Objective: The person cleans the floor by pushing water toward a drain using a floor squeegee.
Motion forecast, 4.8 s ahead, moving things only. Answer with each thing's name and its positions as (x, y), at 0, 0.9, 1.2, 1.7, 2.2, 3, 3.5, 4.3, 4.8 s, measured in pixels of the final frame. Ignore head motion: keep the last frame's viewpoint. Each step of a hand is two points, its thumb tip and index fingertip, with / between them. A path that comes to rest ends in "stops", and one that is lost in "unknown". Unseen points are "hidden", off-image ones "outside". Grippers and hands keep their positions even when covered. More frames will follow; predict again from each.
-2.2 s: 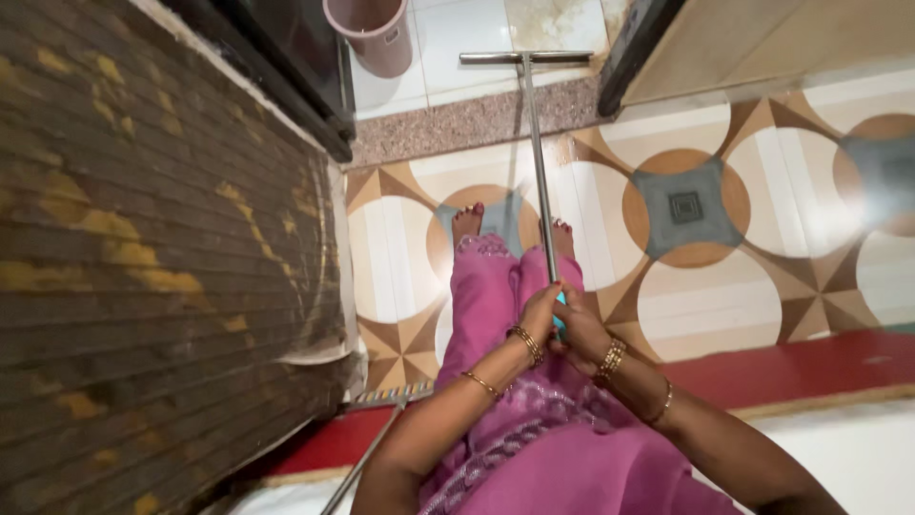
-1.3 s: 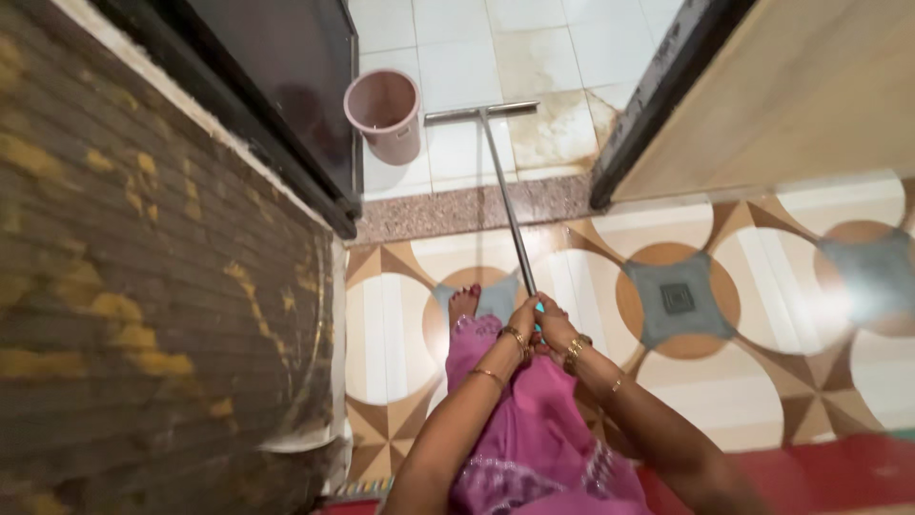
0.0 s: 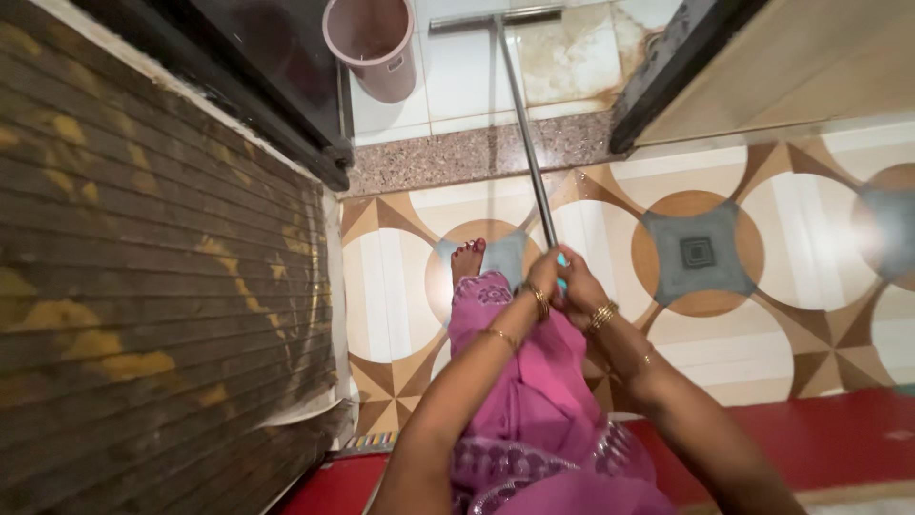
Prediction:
metal floor squeegee with teal handle tip: (522, 122) (546, 134) (583, 83) (559, 204) (522, 145) (489, 89) (552, 224) (552, 173) (545, 178)
left hand: (557, 247)/(565, 262) (573, 246)/(577, 264) (578, 184)/(581, 202) (589, 331)/(598, 342) (542, 245)/(550, 261) (540, 224)/(548, 226) (592, 389)/(592, 383) (567, 302)/(571, 301) (582, 316)/(584, 321)
right hand: (562, 265)/(557, 248) (568, 264)/(571, 245) (570, 203)/(569, 185) (579, 369)/(571, 351) (540, 267)/(533, 251) (534, 223)/(532, 210) (581, 393)/(576, 361) (561, 302)/(560, 282) (574, 326)/(577, 304)

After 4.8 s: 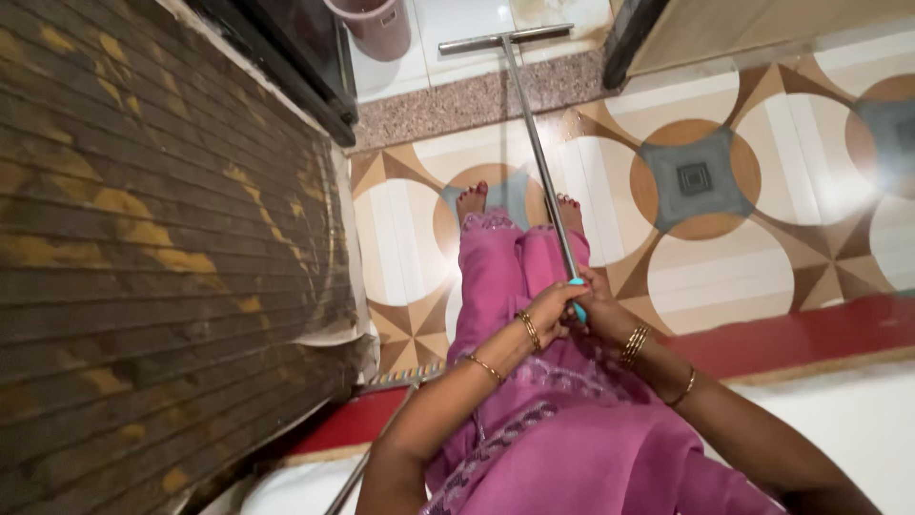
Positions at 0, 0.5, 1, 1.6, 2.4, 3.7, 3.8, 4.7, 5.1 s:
metal floor squeegee with teal handle tip: (538, 146) (536, 106) (539, 170) (525, 175) (528, 158) (530, 190) (531, 202) (523, 103) (530, 158)
left hand: (583, 285)/(585, 290) (553, 238)/(558, 239) (565, 284)/(566, 295) (560, 289)/(565, 293) (564, 293)/(562, 272) (570, 327)/(569, 300) (579, 339)/(580, 313) (565, 236)/(556, 210) (603, 258)/(598, 223)
right hand: (575, 296)/(578, 275) (552, 245)/(559, 225) (561, 297)/(566, 267) (555, 306)/(559, 270) (562, 295)/(562, 262) (562, 346)/(559, 302) (571, 360)/(566, 309) (549, 245)/(541, 221) (585, 286)/(583, 260)

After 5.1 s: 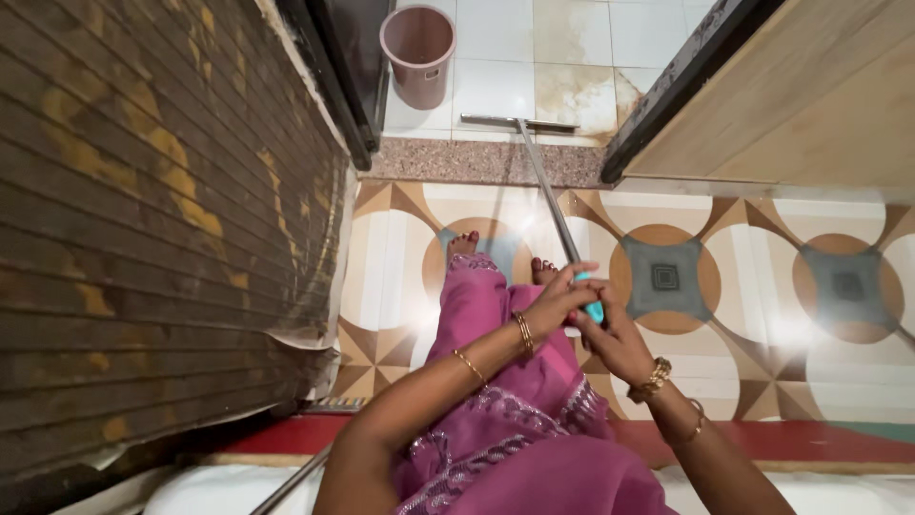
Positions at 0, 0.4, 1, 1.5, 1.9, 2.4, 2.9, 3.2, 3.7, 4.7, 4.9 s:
metal floor squeegee with teal handle tip: (548, 193) (550, 148) (552, 105) (544, 165) (527, 40) (527, 109) (539, 127) (526, 91) (549, 114) (536, 115) (548, 140)
left hand: (594, 295)/(594, 266) (573, 202)/(580, 164) (573, 132)/(574, 72) (573, 218)/(575, 210) (545, 54)/(551, 72) (568, 147)/(570, 126) (577, 178)/(585, 158) (535, 127)/(540, 127) (581, 171)/(580, 144) (549, 102)/(549, 106) (557, 128)/(555, 126)
right hand: (577, 311)/(578, 289) (560, 184)/(564, 167) (565, 114)/(569, 103) (577, 248)/(578, 233) (534, 89)/(542, 72) (563, 154)/(565, 138) (575, 193)/(578, 176) (533, 156)/(530, 143) (574, 174)/(578, 158) (536, 91)/(544, 80) (545, 125)/(554, 111)

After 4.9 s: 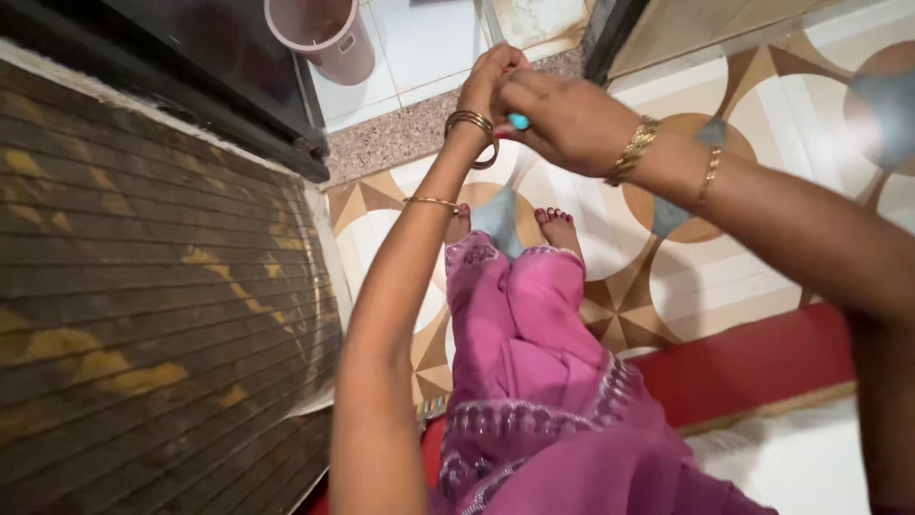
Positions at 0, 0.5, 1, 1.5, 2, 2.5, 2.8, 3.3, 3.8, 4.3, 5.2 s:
metal floor squeegee with teal handle tip: (515, 117) (504, 143) (482, 54) (455, 81) outside outside (572, 22) outside (484, 14) (426, 78) outside
left hand: (523, 73)/(518, 68) (549, 166)/(547, 136) (502, 139)/(506, 104) (447, 181)/(454, 149) (489, 107)/(492, 108) outside (492, 76)/(494, 44) (573, 57)/(582, 30) (519, 162)/(531, 139) (486, 186)/(489, 150) (518, 84)/(522, 80)
right hand: (502, 136)/(508, 108) (549, 233)/(550, 208) (508, 167)/(502, 151) (485, 221)/(462, 205) (539, 176)/(524, 143) (509, 26)/outside (594, 113)/(578, 92) (678, 81)/(652, 69) (510, 181)/(520, 166) (468, 186)/(482, 163) outside

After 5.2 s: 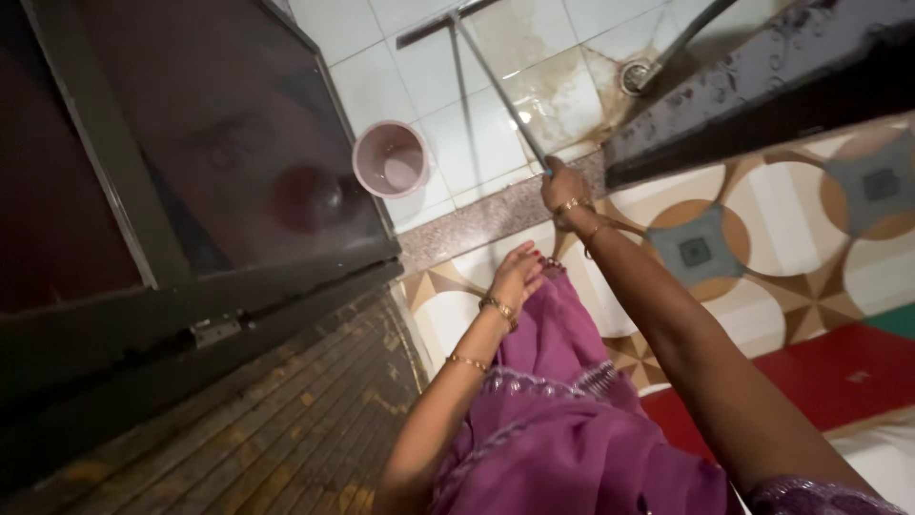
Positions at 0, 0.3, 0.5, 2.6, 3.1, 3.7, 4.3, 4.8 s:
metal floor squeegee with teal handle tip: (502, 93) (481, 104) (494, 150) (466, 72) (453, 109) (469, 160) (417, 36) (470, 154)
left hand: (532, 255)/(531, 242) (529, 250)/(528, 240) (551, 253)/(555, 259) (438, 243)/(439, 234) (517, 195)/(532, 205) (557, 247)/(544, 245) (480, 100)/(475, 105) (566, 248)/(540, 244)
right hand: (545, 174)/(546, 156) (535, 183)/(532, 160) (552, 265)/(555, 242) (519, 169)/(524, 146) (516, 220)/(519, 191) (528, 274)/(531, 242) (451, 108)/(465, 98) (533, 273)/(532, 241)

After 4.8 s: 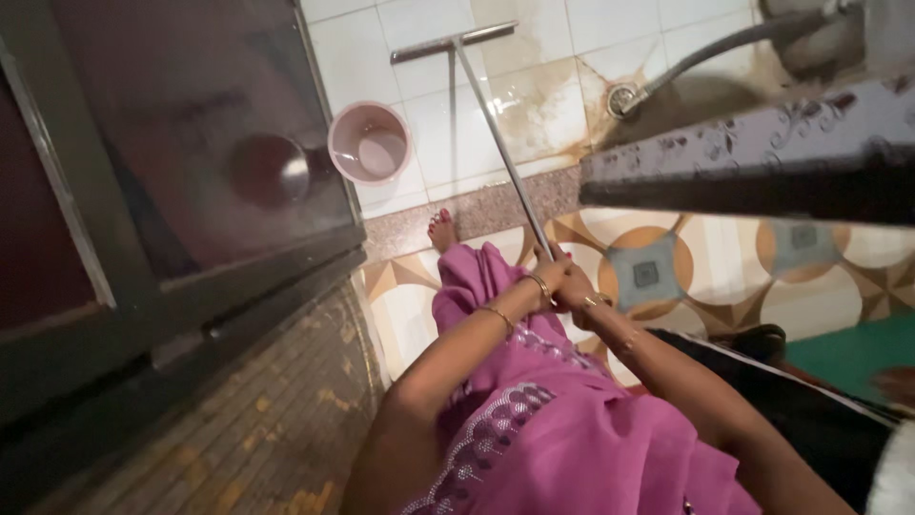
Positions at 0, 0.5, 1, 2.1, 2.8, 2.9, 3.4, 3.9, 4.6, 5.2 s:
metal floor squeegee with teal handle tip: (502, 147) (507, 138) (457, 23) (503, 161) (502, 149) (502, 165) (495, 153) (498, 164) stops
left hand: (573, 256)/(544, 249) (576, 225)/(552, 220) (495, 86)/(462, 92) (590, 259)/(586, 259) (584, 251)/(579, 251) (588, 260)/(582, 258) (581, 251)/(577, 252) (588, 260)/(575, 259) (587, 260)/(560, 240) (589, 270)/(555, 242)
right hand: (546, 273)/(548, 243) (557, 244)/(556, 217) (474, 93)/(482, 75) (549, 274)/(556, 234) (554, 265)/(559, 230) (552, 264)/(556, 231) (547, 258)/(546, 229) (550, 265)/(548, 230) (547, 267)/(548, 234) (551, 273)/(552, 241)

